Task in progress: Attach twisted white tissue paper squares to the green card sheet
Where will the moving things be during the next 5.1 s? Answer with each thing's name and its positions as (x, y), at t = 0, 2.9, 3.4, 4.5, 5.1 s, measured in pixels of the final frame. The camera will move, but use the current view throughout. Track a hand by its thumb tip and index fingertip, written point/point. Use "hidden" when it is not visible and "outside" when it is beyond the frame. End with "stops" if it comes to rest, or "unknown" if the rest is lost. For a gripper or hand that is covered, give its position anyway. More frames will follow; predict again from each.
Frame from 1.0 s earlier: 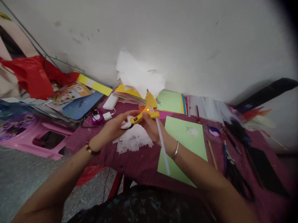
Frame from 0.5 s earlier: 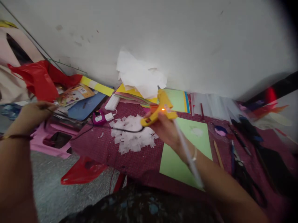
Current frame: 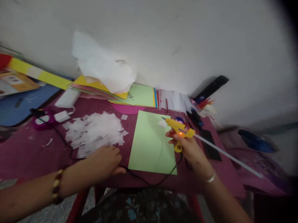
yellow hot glue gun: (180, 129) (160, 127) (160, 128) (161, 127) (159, 119)
left hand: (121, 170)/(115, 166) (148, 176)/(152, 171) (149, 178)/(152, 171) (149, 179)/(153, 172) (146, 181)/(151, 171)
right hand: (174, 135)/(172, 131) (157, 130)/(161, 132) (157, 130)/(160, 133) (158, 131)/(160, 132) (159, 122)/(165, 128)

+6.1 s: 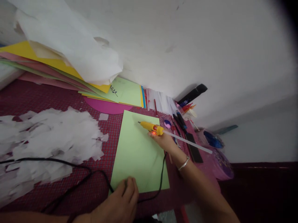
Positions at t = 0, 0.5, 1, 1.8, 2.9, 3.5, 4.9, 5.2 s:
yellow hot glue gun: (152, 128) (150, 127) (149, 128) (150, 129) (151, 129) (152, 129) (151, 123) (152, 121)
right hand: (149, 133)/(150, 131) (147, 131)/(149, 132) (147, 132)/(148, 132) (147, 134)/(150, 134) (148, 134)/(150, 134) (148, 133)/(149, 133) (149, 127)/(149, 128) (149, 126)/(149, 126)

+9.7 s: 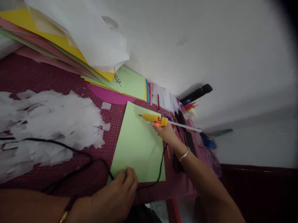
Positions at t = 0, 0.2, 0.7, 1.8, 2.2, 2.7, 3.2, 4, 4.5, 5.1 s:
yellow hot glue gun: (155, 119) (155, 119) (155, 120) (154, 121) (155, 121) (152, 125) (153, 124) (154, 122) (155, 121) (154, 119)
right hand: (150, 123)/(152, 125) (151, 123)/(152, 124) (149, 125)/(151, 125) (149, 128)/(152, 127) (150, 126)/(152, 125) (157, 131)/(152, 128) (158, 132)/(154, 125) (149, 126)/(152, 127) stops

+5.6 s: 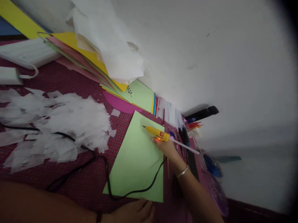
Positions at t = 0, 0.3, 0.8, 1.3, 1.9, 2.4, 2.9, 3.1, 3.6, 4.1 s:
left hand: (148, 218)/(153, 213) (147, 218)/(153, 214) (147, 220)/(153, 212) (148, 220)/(153, 215) (147, 219)/(153, 213) (147, 222)/(152, 215) outside/(152, 216) outside/(153, 214) outside/(156, 219) outside/(155, 215)

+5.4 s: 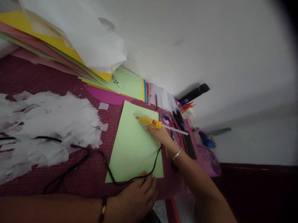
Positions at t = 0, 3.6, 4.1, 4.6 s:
yellow hot glue gun: (150, 122) outside outside outside
right hand: (146, 127)/(146, 125) outside (116, 114)/(107, 104) (179, 140)/(172, 135)

